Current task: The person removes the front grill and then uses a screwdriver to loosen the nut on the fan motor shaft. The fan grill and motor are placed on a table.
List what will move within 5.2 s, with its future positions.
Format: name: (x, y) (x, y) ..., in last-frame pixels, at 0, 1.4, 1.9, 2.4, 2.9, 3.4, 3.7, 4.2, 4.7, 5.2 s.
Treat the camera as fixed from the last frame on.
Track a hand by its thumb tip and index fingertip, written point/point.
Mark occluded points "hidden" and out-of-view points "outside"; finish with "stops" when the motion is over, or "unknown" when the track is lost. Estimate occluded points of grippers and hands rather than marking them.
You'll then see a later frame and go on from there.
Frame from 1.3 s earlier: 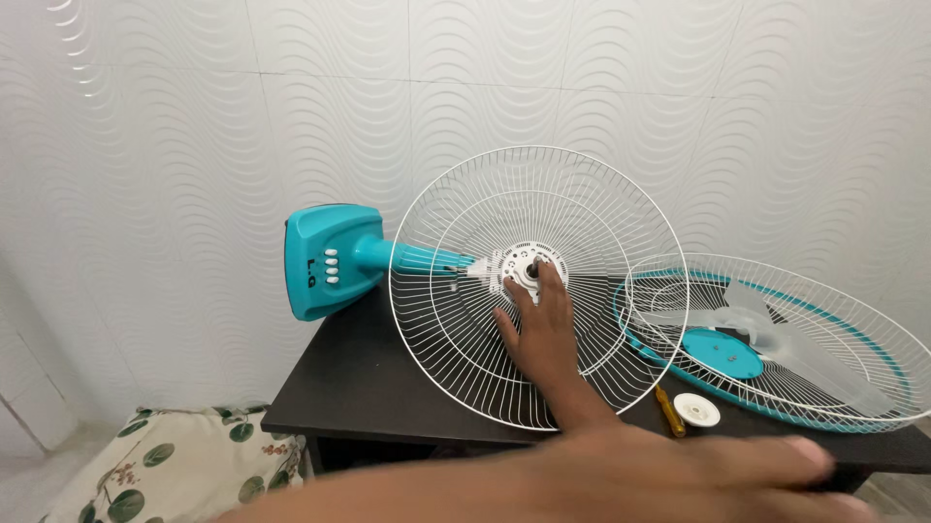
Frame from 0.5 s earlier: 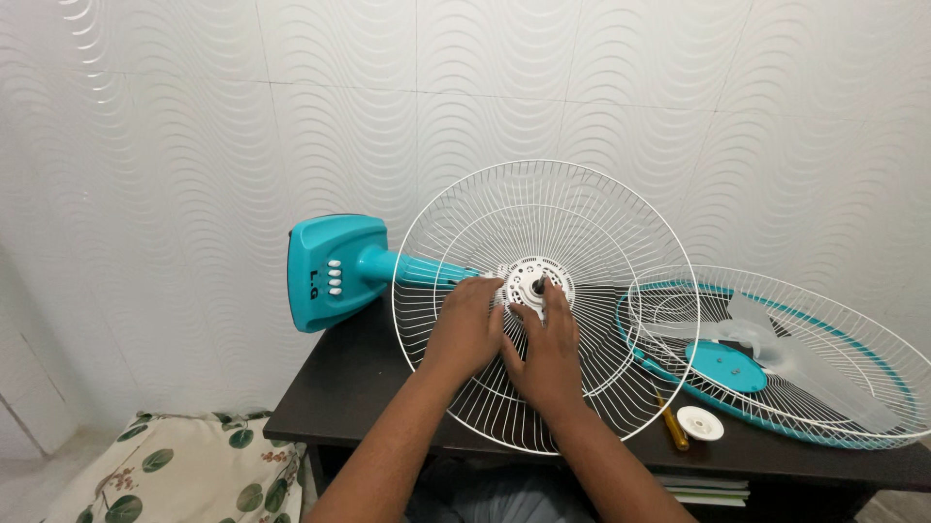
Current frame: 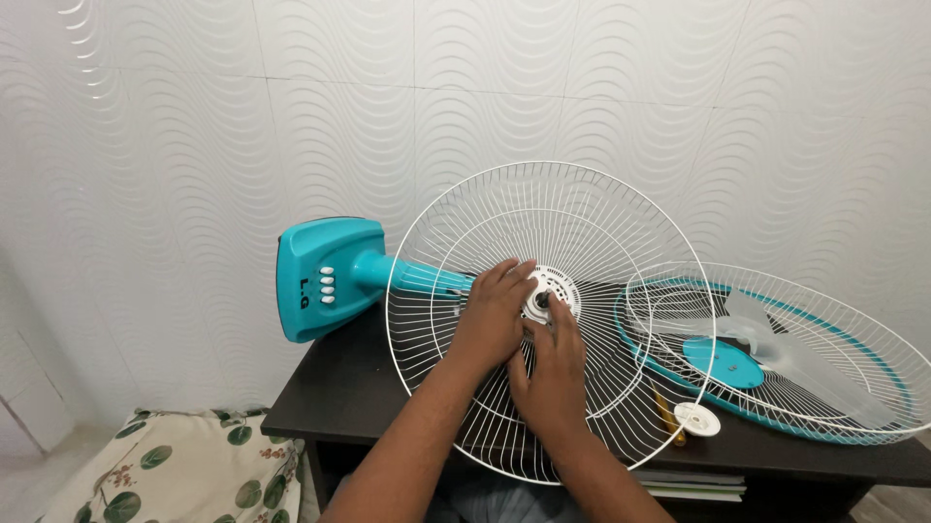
left hand: (519, 313)/(534, 281) (515, 310)/(519, 292) (527, 318)/(524, 293) (523, 321)/(522, 304) (498, 325)/(515, 278) (501, 321)/(517, 278) (501, 318)/(515, 276) (467, 315)/(456, 275) (440, 363)/(449, 326) (433, 367)/(450, 327)
right hand: (512, 351)/(529, 320) (544, 325)/(553, 281) (536, 321)/(557, 289) (546, 314)/(549, 281) (516, 304)/(550, 279) (521, 306)/(543, 280) (529, 317)/(528, 282) (544, 316)/(533, 283) (544, 311)/(550, 268) (560, 301)/(565, 271)

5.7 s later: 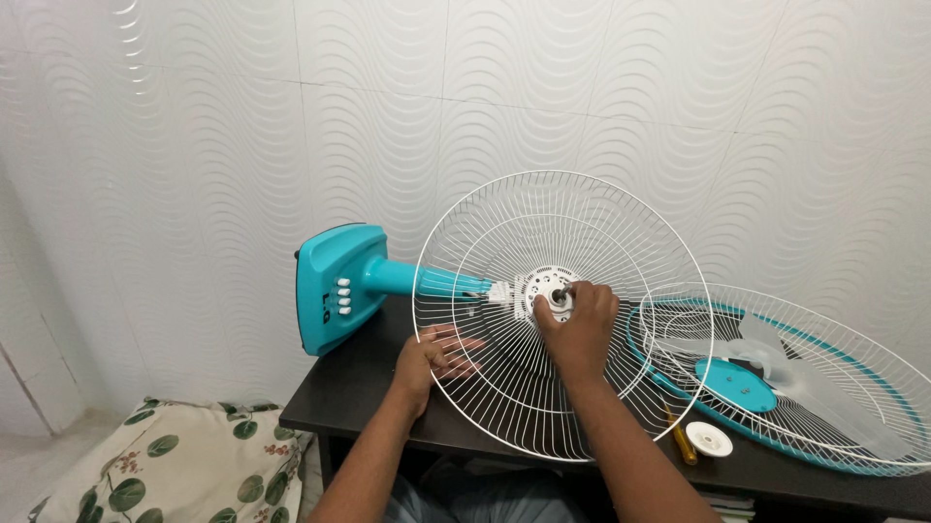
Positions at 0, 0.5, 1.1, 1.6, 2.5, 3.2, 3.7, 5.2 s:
left hand: (442, 360)/(456, 327) (438, 353)/(437, 312) (441, 355)/(440, 313) (443, 357)/(439, 312) (443, 357)/(440, 312) (448, 364)/(440, 311) (450, 360)/(442, 312) (439, 369)/(440, 320)
right hand: (540, 303)/(571, 292) (566, 313)/(599, 279) (534, 298)/(572, 300) (540, 305)/(572, 289) (550, 306)/(572, 287) (575, 308)/(592, 291) (540, 299)/(576, 296) (533, 306)/(561, 288)

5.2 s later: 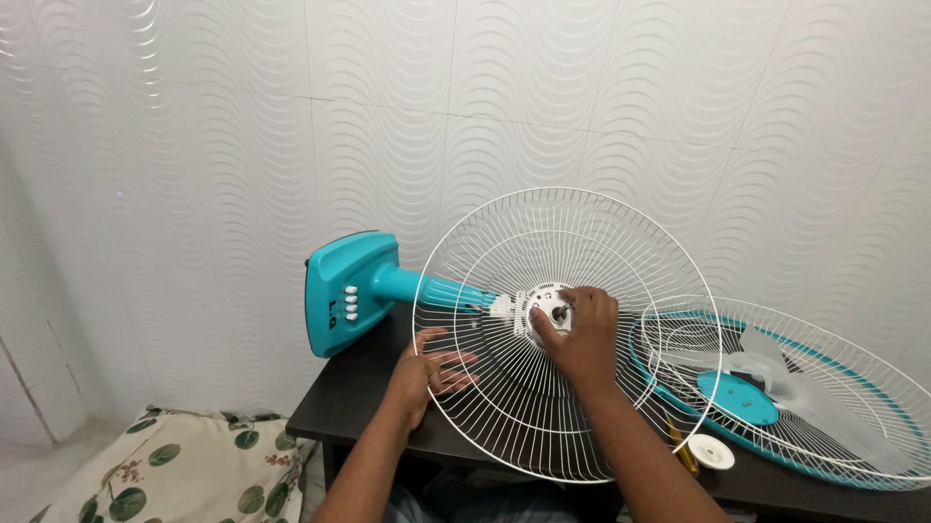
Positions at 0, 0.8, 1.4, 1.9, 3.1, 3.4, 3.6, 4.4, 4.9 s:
right hand: (536, 317)/(564, 300) (576, 311)/(570, 305) (555, 334)/(574, 282) (556, 323)/(576, 303) (542, 329)/(571, 305) (549, 335)/(573, 299) (558, 335)/(576, 301) (538, 323)/(566, 302) (576, 325)/(586, 297)

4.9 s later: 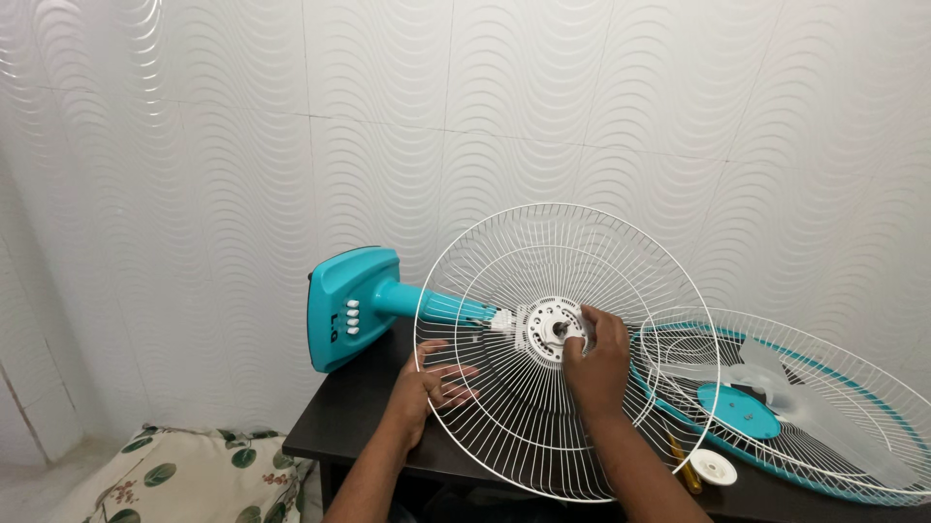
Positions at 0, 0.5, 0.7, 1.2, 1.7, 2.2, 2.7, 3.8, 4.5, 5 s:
right hand: (576, 337)/(586, 308) (545, 344)/(571, 312) (557, 346)/(589, 303) (548, 341)/(582, 307) (553, 346)/(588, 304) (573, 339)/(595, 304) (549, 345)/(575, 313) (562, 346)/(576, 310) (545, 344)/(572, 316) (574, 339)/(582, 318)

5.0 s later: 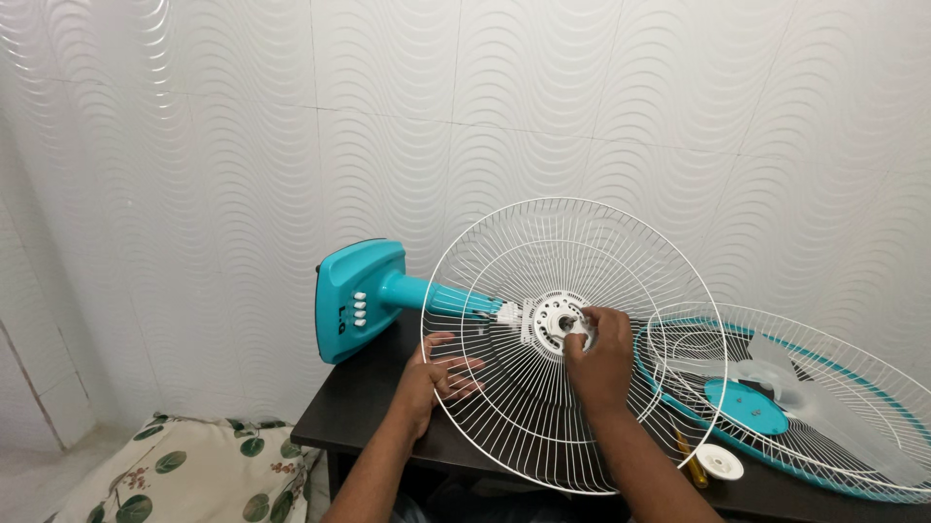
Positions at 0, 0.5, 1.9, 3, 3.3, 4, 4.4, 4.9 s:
right hand: (579, 334)/(588, 313) (560, 336)/(582, 310) (542, 334)/(578, 311) (583, 332)/(597, 308) (552, 332)/(580, 315) (556, 342)/(570, 308) (573, 349)/(576, 305) (549, 343)/(576, 315)

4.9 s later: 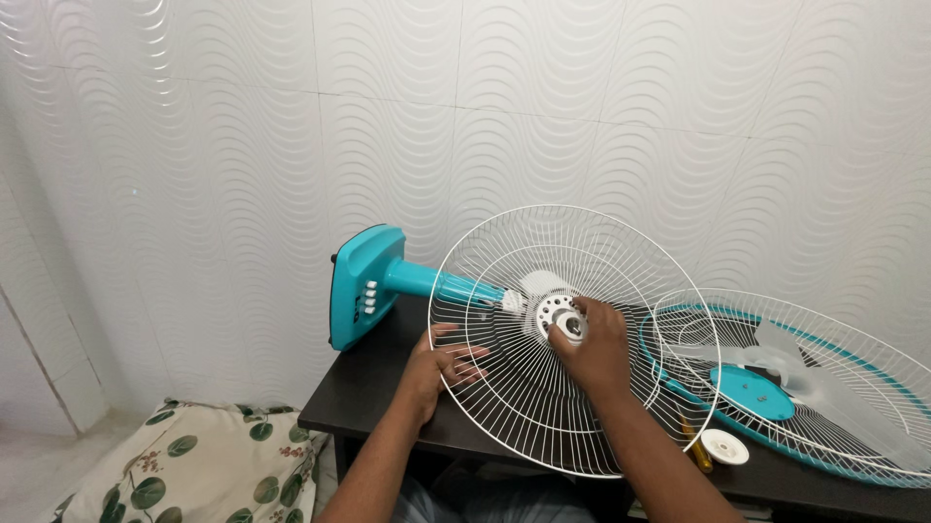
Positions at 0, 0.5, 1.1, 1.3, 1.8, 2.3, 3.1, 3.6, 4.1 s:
white plastic lock nut: (572, 327) (570, 330) (573, 334) (573, 332) (565, 334) (549, 336) (545, 336) (446, 293) (418, 356)
left hand: (451, 369)/(453, 325) (452, 370)/(453, 326) (454, 368)/(454, 327) (456, 357)/(449, 325) (454, 347)/(429, 309) (516, 344)/(527, 320) (531, 353)/(558, 333) (445, 313)/(451, 277) (415, 366)/(420, 336)
right hand: (552, 330)/(579, 303) (556, 338)/(570, 300) (564, 342)/(572, 297) (562, 342)/(571, 295) (552, 341)/(567, 298) (539, 346)/(555, 299) (542, 347)/(558, 299) (541, 339)/(555, 303) (541, 343)/(558, 313)

